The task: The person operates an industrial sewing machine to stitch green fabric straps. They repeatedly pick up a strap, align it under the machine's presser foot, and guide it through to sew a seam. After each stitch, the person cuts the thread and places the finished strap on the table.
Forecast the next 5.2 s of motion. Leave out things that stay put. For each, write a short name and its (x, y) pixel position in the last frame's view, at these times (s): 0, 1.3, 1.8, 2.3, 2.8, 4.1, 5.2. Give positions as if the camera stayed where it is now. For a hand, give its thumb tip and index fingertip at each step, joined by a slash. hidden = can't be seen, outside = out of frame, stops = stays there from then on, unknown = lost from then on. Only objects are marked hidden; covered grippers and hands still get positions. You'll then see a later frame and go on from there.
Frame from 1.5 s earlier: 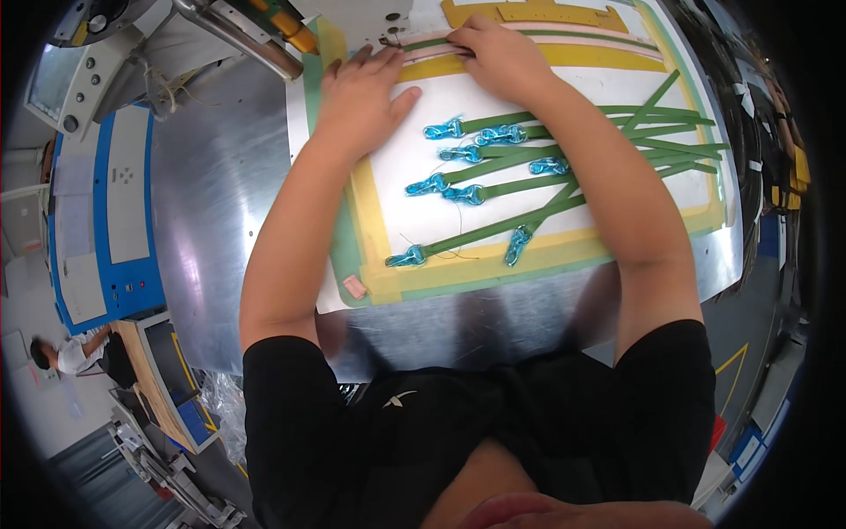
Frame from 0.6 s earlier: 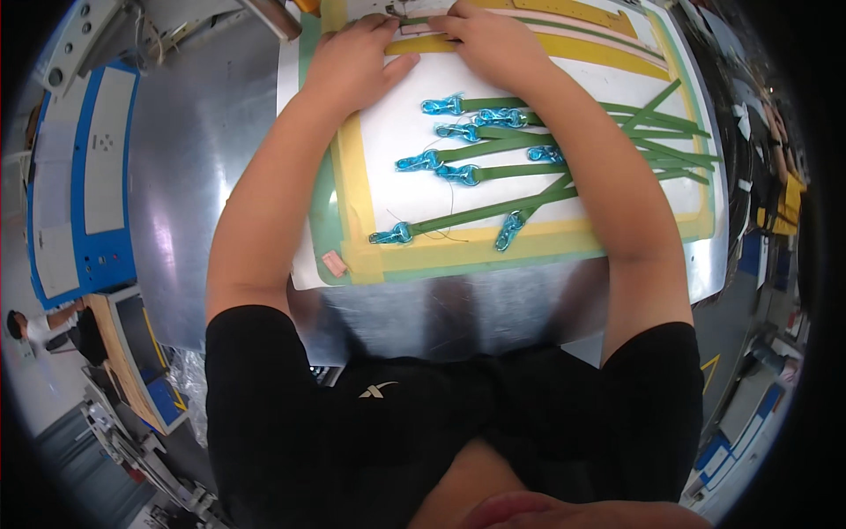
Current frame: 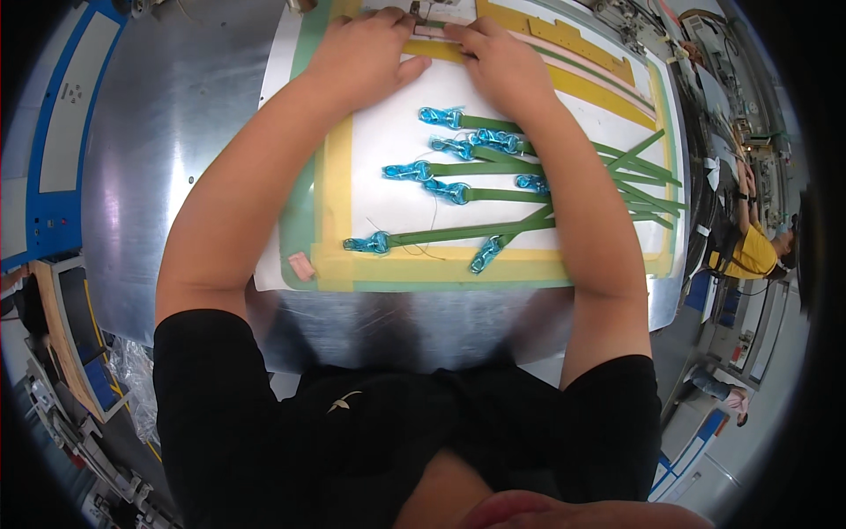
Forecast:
green strap with blue clip: (542, 52) (544, 53) (551, 54) (545, 50) (533, 45) (517, 37) (495, 30)
white sewing template with yellow tape: (492, 145) (493, 150) (493, 142) (494, 138) (479, 135) (472, 128) (463, 125)
left hand: (419, 59)/(405, 21) (423, 60)/(408, 21) (423, 62)/(413, 23) (433, 60)/(419, 30) (457, 66)/(439, 30) (498, 67)/(471, 35) (541, 85)/(517, 43)
right hand: (468, 50)/(448, 33) (471, 49)/(453, 34) (473, 51)/(451, 34) (519, 61)/(498, 43) (504, 59)/(486, 41) (585, 79)/(564, 60) (597, 88)/(579, 68)

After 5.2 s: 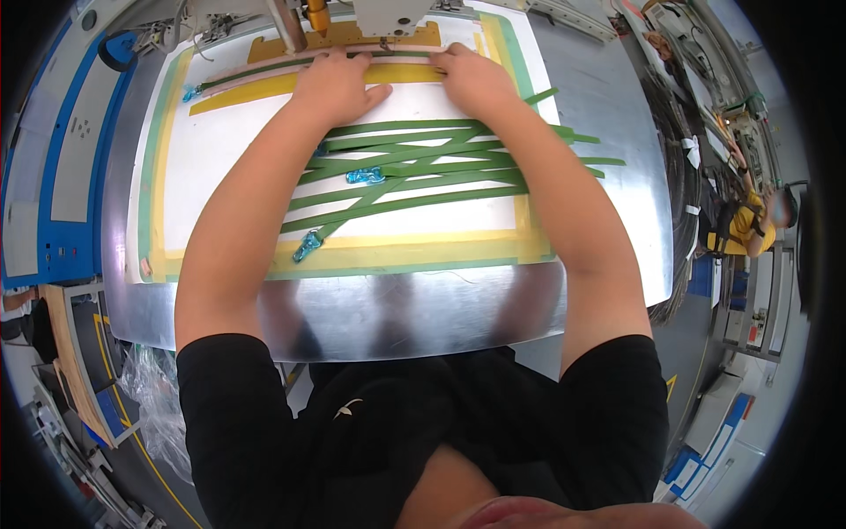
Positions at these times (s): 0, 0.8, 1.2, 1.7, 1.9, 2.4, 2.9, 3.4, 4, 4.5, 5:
green strap with blue clip: (333, 56) (324, 60) (333, 58) (322, 57) (324, 57) (334, 56) (295, 113) (267, 180) (261, 185) (393, 208) (410, 205)
small black thread snips: hidden (454, 73) (455, 72) (457, 77) (460, 79) (453, 78) (460, 78) (427, 70) (398, 90) hidden hidden
left hand: (382, 89)/(362, 59) (410, 90)/(387, 58) (431, 91)/(411, 60) (411, 88)/(397, 58) (277, 68)/(266, 65) (204, 72)/(187, 87) (156, 191)/(154, 222) (151, 287)/(160, 321) (161, 280)/(166, 306) (249, 212)/(240, 217) (253, 230)/(246, 208)
right hand: (453, 71)/(435, 60) (461, 76)/(448, 63) (458, 79)/(453, 69) (459, 81)/(456, 71) (460, 81)/(455, 71) (454, 82)/(452, 70) (468, 84)/(464, 68) (438, 78)/(434, 64) (393, 103)/(390, 90) (557, 180)/(565, 187) (542, 198)/(541, 181)

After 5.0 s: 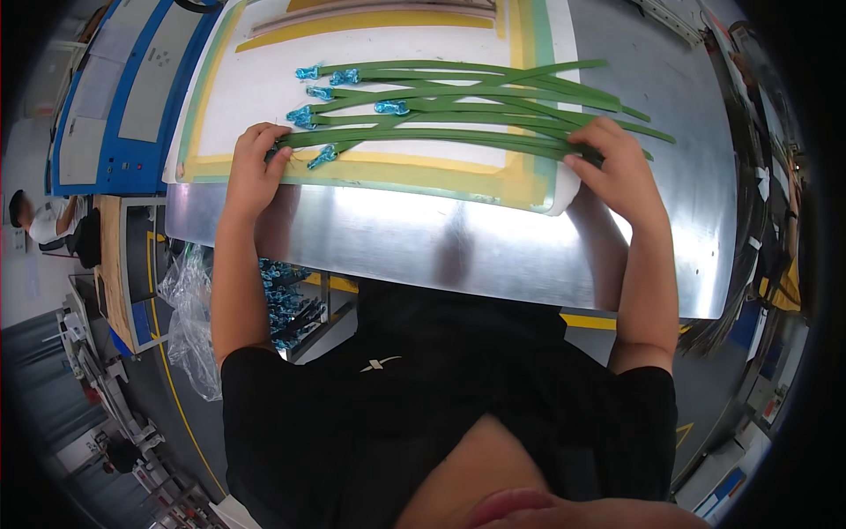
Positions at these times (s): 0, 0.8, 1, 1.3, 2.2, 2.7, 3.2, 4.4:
green strap with blue clip: (423, 134) (509, 156) (532, 155) (532, 161) (560, 174) stops
green strap with blue clip: (443, 65) (522, 71) (537, 69) (558, 65) (577, 72) (577, 47) (583, 42) (585, 42)
bunch of green straps with blue clips: (449, 108) (527, 139) (548, 146) (549, 147) (566, 154) stops
small black thread snips: hidden hidden hidden hidden (516, 46) (523, 27) (517, 30) (507, 33)
left hand: (287, 151)/(285, 131) (390, 62)/(391, 52) (403, 57)/(403, 48) (439, 57)/(439, 45) (485, 43)/(475, 18) (469, 22)/(476, 13) (459, 24)/(479, 17) (456, 28)/(475, 21)
right hand: (576, 159)/(578, 142) (532, 171)/(541, 108) (540, 171)/(556, 112) (532, 176)/(550, 117) (533, 50)/(519, 39) (520, 27)/(507, 18) (520, 27)/(503, 21) (513, 30)/(503, 22)

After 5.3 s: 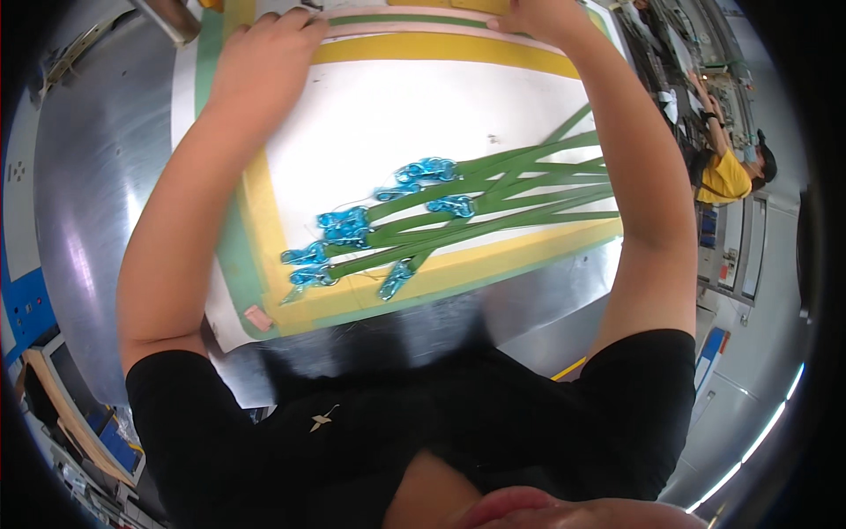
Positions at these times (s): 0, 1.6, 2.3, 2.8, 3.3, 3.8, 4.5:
green strap with blue clip: (456, 21) (468, 24) (476, 22) stops
left hand: (287, 48)/(316, 20) (311, 60)/(310, 36) (311, 56)/(299, 32) (320, 63)/(309, 25) (322, 62)/(308, 27) (327, 61)/(311, 30) (330, 60)/(311, 34)
right hand: (497, 29)/(525, 13) (355, 57)/(360, 30) stops

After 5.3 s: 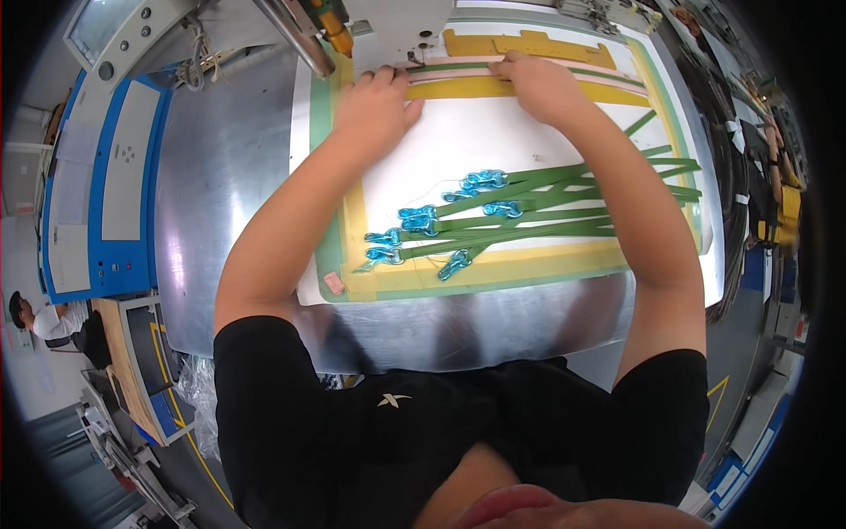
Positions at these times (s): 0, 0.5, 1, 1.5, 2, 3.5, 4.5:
green strap with blue clip: (516, 65) (511, 64) (498, 60) (493, 59) (482, 56) (459, 60) (454, 60)
white sewing template with yellow tape: (496, 159) (496, 158) (489, 157) (487, 154) (480, 152) (473, 157) (474, 161)
small black thread snips: hidden hidden hidden hidden hidden (549, 77) (581, 90)
left hand: (416, 101)/(402, 76) (438, 99)/(412, 74) (459, 104)/(431, 67) (452, 98)/(421, 63) (498, 99)/(463, 61) (549, 111)/(519, 65) (574, 116)/(547, 67)
right hand: (518, 77)/(493, 67) (509, 78)/(487, 67) (502, 78)/(480, 68) (554, 77)/(530, 64) (541, 75)/(519, 64) (566, 82)/(547, 70) (586, 92)/(571, 78)

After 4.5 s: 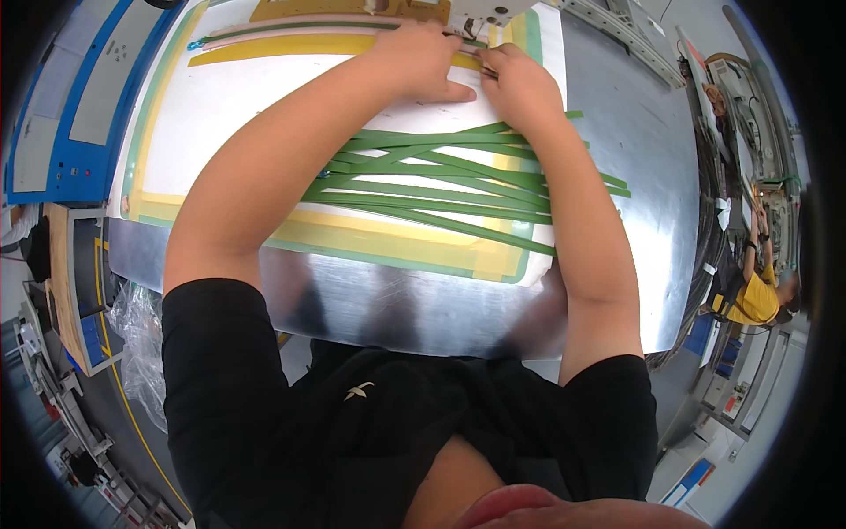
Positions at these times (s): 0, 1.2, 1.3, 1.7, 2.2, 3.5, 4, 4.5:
green strap with blue clip: (341, 24) (341, 22) (344, 23) (346, 23) (345, 24) (365, 35) (399, 40) (397, 40)
white sewing template with yellow tape: (337, 126) (333, 119) (334, 117) (331, 119) (330, 116) (346, 122) (369, 128) (370, 129)
small black thread snips: (488, 71) (497, 65) (504, 64) (483, 48) (489, 35) (381, 41) (409, 49) (413, 48)
left hand: (465, 96)/(454, 42) (240, 56)/(228, 35) (236, 58)/(225, 37) (235, 56)/(224, 36) (238, 55)/(228, 38) (290, 71)/(285, 42) (310, 70)/(311, 38) (295, 57)/(298, 33)
right hand: (491, 74)/(481, 57) (498, 71)/(495, 47) (500, 71)/(498, 46) (486, 59)/(488, 40) (489, 47)/(490, 32) (380, 41)/(383, 35) (403, 48)/(409, 42) (407, 48)/(410, 39)

